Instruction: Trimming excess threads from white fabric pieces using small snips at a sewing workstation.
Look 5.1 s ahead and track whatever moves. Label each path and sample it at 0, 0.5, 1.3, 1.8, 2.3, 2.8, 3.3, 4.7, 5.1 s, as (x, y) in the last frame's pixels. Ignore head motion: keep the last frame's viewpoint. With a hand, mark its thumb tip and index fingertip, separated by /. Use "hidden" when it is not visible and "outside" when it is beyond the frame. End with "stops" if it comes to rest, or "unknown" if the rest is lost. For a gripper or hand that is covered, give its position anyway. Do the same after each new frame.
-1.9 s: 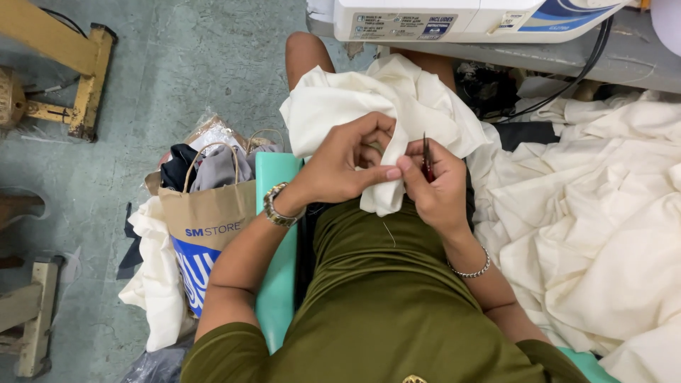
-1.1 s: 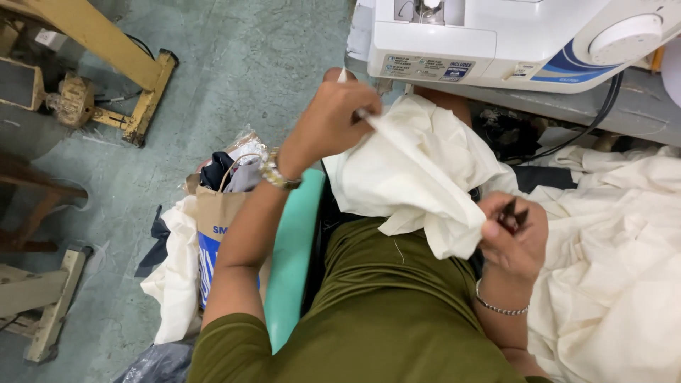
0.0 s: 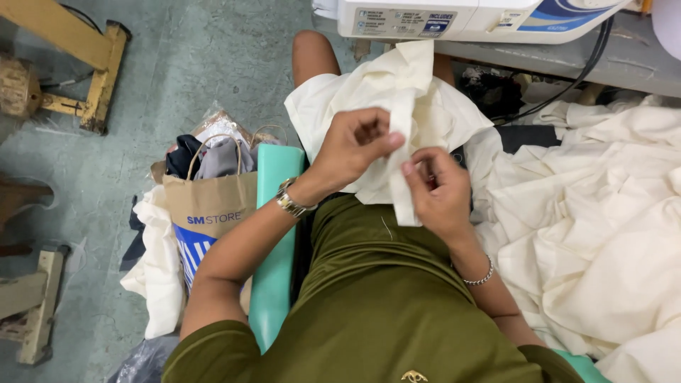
white shirt with blue and yellow logo: (394, 112) (394, 104) (384, 103) stops
left hand: (403, 138)/(396, 139) (426, 135)/(414, 136) (416, 139)/(415, 135) (411, 139)/(423, 135) (417, 141)/(422, 137) (419, 144)/(421, 137) (418, 142)/(421, 132) stops
right hand: (408, 163)/(411, 162) (450, 155)/(410, 163) (434, 152)/(404, 161) (431, 151)/(403, 161) (438, 152)/(408, 165) (436, 150)/(416, 175) (434, 148)/(412, 171) (438, 146)/(416, 174) (441, 145)/(416, 169)

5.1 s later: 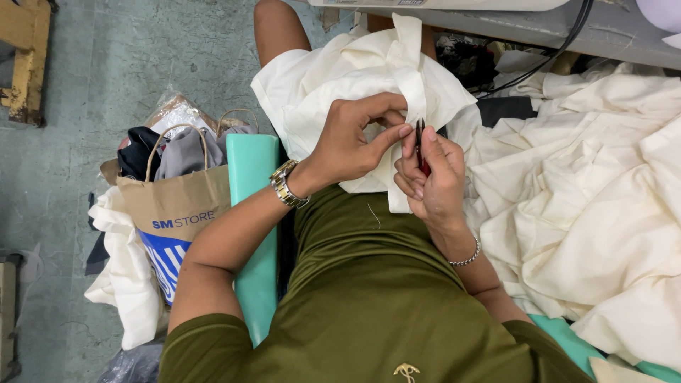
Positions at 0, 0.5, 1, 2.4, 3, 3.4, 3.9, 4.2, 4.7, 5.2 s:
white shirt with blue and yellow logo: (367, 83) (366, 85) (368, 85) (400, 115) (397, 116) (391, 116) (382, 93) (372, 90) stops
small red-handled thread snips: (421, 149) (422, 147) (420, 147) hidden hidden (422, 170) (417, 171) (415, 157) (411, 154) (408, 153)
left hand: (404, 126)/(414, 111) (406, 127)/(417, 110) (404, 126)/(416, 111) (386, 93)/(371, 116) (400, 68)/(393, 78) (398, 105)/(401, 101) (393, 108)/(394, 101) (406, 123)/(405, 119) (399, 121)/(399, 124) (394, 123)/(409, 119)
right hand: (432, 127)/(405, 155) (432, 126)/(410, 158) (430, 126)/(408, 157) outside (623, 382)/(593, 337) (436, 152)/(399, 174) (430, 149)/(385, 168) (429, 138)/(383, 153) (423, 135)/(381, 151) (417, 131)/(383, 153)

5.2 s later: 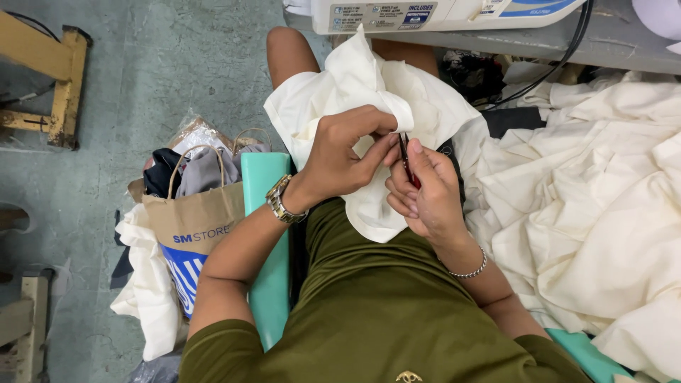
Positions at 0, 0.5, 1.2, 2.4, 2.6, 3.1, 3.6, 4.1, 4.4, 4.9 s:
white shirt with blue and yellow logo: (372, 101) (381, 103) (378, 102) (387, 98) stops
small red-handled thread snips: (408, 162) (411, 158) (406, 151) stops

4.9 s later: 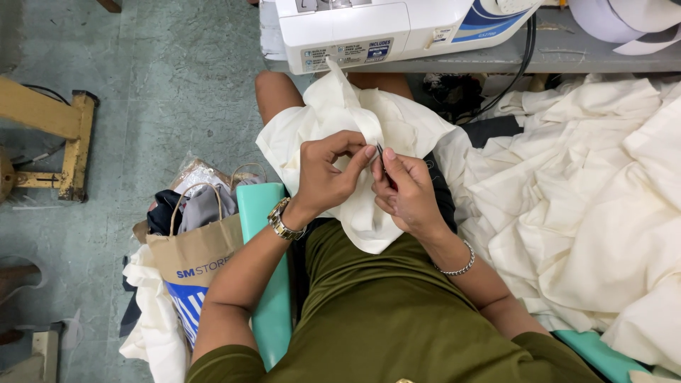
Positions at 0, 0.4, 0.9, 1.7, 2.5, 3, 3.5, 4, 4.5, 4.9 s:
white shirt with blue and yellow logo: (360, 122) (358, 123) (358, 124) (359, 155) (358, 155) (371, 144) (340, 219) (368, 215) (355, 209) (350, 207)
small red-handled thread snips: (384, 166) (383, 166) (381, 167) (392, 155) (414, 150) (542, 131) (533, 192) (434, 159) (433, 186) (403, 184)
left hand: (373, 146)/(374, 149) (373, 148)/(373, 155) (370, 146)/(374, 152) (367, 153)/(377, 161) (376, 171)/(379, 169) (269, 173)/(288, 159) (17, 92)/(26, 81) (405, 173)/(404, 154) (390, 162)/(390, 158) (386, 159)/(388, 151)
right hand: (389, 148)/(375, 180) (388, 150)/(376, 182) (388, 152)/(379, 184) (366, 166)/(362, 125) (397, 149)/(395, 144) (522, 104)/(520, 110) (486, 194)/(498, 180) (409, 156)/(407, 156) (450, 166)/(411, 183) (407, 168)/(382, 181)

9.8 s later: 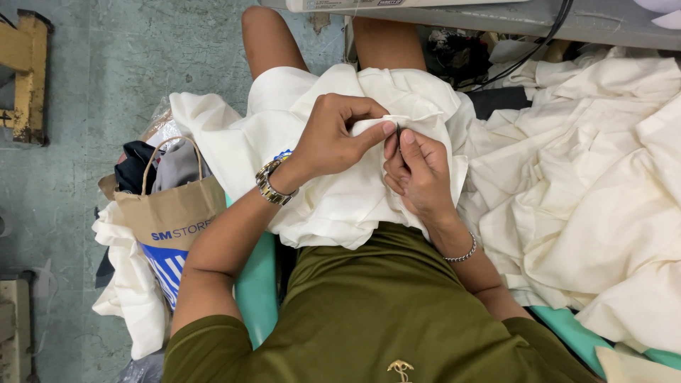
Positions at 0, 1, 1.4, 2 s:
small red-handled thread snips: (400, 146) (401, 146) (399, 146) (443, 132)
left hand: (390, 123)/(396, 127) (389, 122)/(397, 122) (389, 121)/(397, 122) (398, 137)/(404, 141)
right hand: (409, 129)/(386, 156) (409, 128)/(389, 157) (407, 131)/(389, 160) (427, 125)/(416, 136)

